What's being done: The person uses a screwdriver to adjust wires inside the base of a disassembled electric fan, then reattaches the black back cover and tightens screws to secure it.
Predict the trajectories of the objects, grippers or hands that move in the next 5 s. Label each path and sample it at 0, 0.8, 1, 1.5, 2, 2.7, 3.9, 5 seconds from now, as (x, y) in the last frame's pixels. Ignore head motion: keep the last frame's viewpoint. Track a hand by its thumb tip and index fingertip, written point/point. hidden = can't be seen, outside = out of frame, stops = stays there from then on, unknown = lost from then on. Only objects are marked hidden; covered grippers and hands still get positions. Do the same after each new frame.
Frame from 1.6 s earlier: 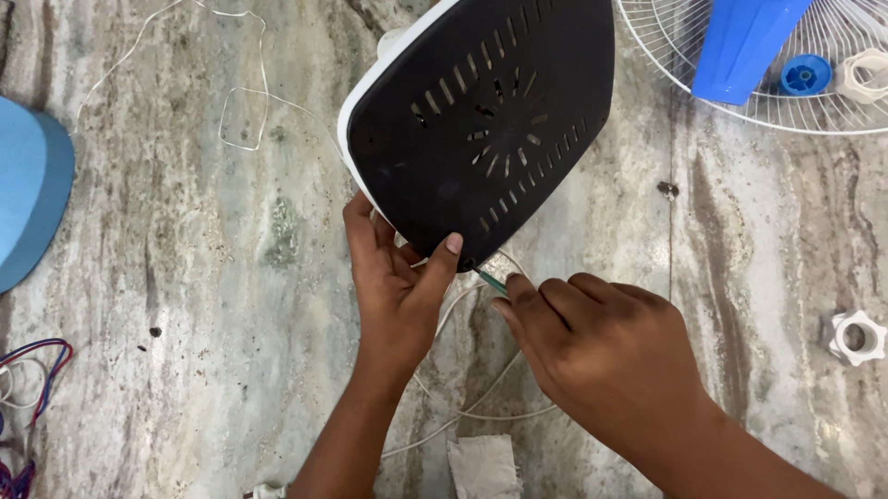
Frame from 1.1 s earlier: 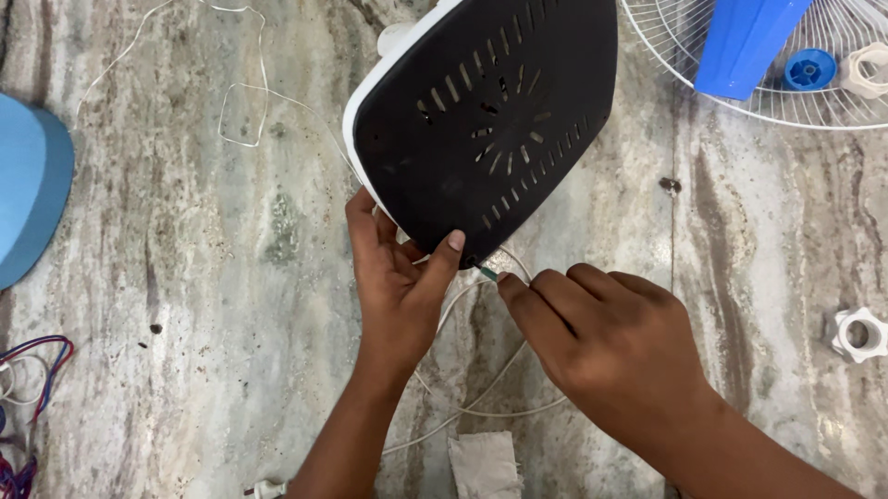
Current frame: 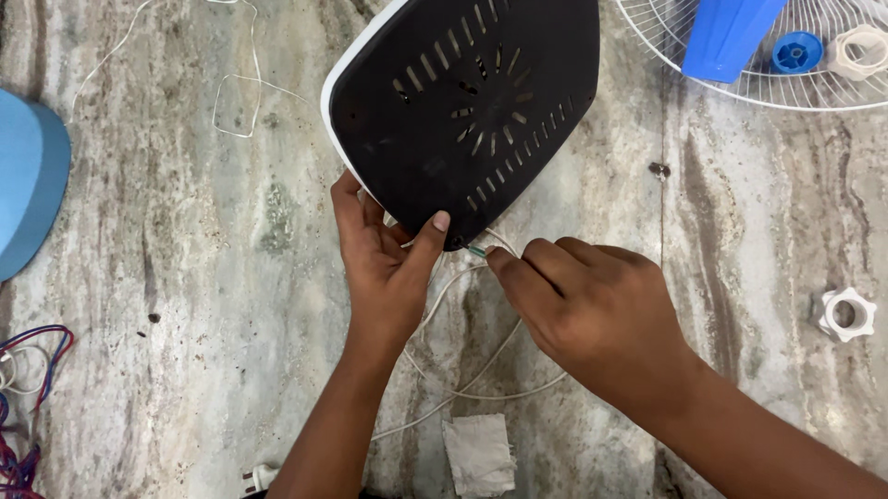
green screwdriver: (481, 254) (483, 256) (487, 261) (485, 255) (503, 272) (491, 257) stops

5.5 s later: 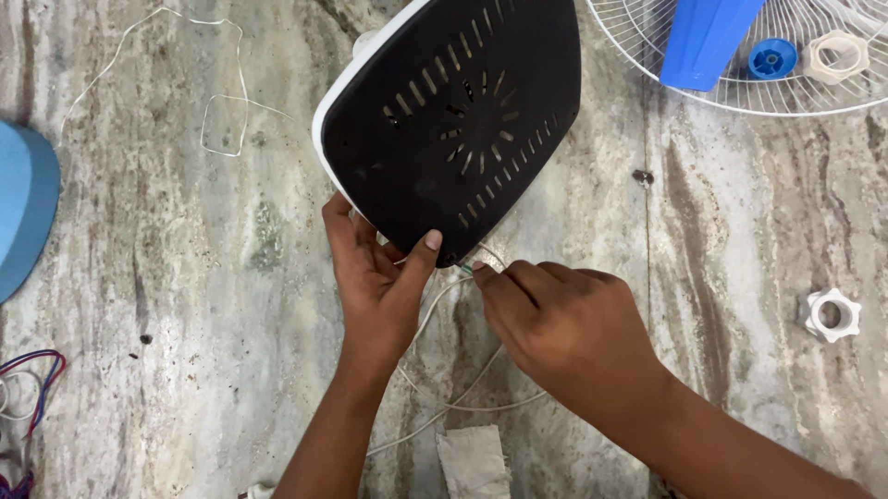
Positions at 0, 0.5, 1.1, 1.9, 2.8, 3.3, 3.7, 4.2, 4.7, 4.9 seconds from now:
fan base with black vented cover: (452, 119) (454, 121) (457, 122) (459, 124) (458, 123) (458, 125) (455, 124) (448, 116) (441, 103) (449, 103)
green screwdriver: (472, 272) (495, 286) (480, 276) (495, 287) (477, 273) (482, 280) (483, 279) (478, 277) (523, 287) (516, 288)
small black rubber foot with screw: (448, 258) (450, 260) (452, 260) (454, 262) (452, 261) (452, 262) (451, 261) (449, 259) (471, 259) (480, 255)
right hand: (488, 294)/(494, 284) (488, 297)/(490, 268) (491, 293)/(502, 287) (484, 293)/(492, 269) (488, 294)/(495, 278) (491, 293)/(495, 272) (486, 290)/(495, 276) (487, 288)/(496, 282) (490, 286)/(491, 242) (491, 290)/(489, 248)

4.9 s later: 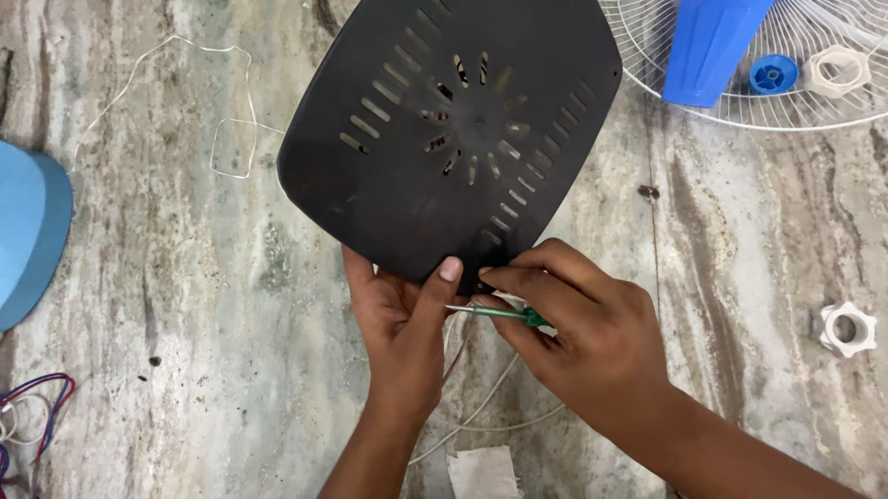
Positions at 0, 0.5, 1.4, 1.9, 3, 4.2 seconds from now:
fan base with black vented cover: (452, 132) (455, 131) (447, 128) (491, 129) (467, 206) (471, 194)
green screwdriver: (519, 315) (519, 319) (565, 261) (578, 261) (570, 103) (417, 167)
small black rubber foot with screw: (483, 281) (483, 286) (487, 281) (492, 270) (454, 79) (367, 90)
left hand: (450, 263)/(377, 198) (450, 262)/(383, 200) (441, 259)/(380, 200) (468, 268)/(423, 211) (364, 207)/(358, 163) (355, 207)/(347, 142)
right hand: (494, 316)/(492, 274) (495, 314)/(492, 279) (507, 299)/(502, 272) (516, 292)/(517, 271) (481, 100)/(487, 57) (395, 141)/(380, 99)

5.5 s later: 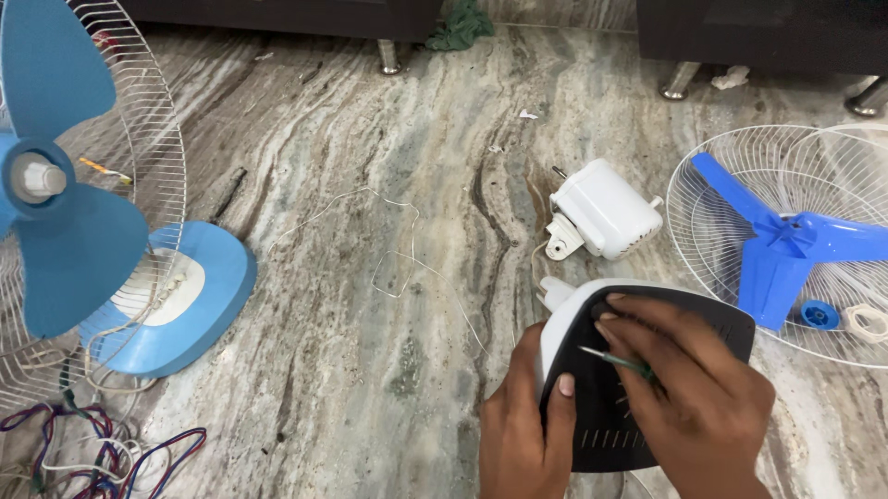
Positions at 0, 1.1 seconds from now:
fan base with black vented cover: (631, 374) (618, 352)
green screwdriver: (630, 365) (604, 333)
small black rubber foot with screw: (602, 310) (534, 294)
left hand: (559, 370)/(543, 320) (522, 358)/(508, 324)

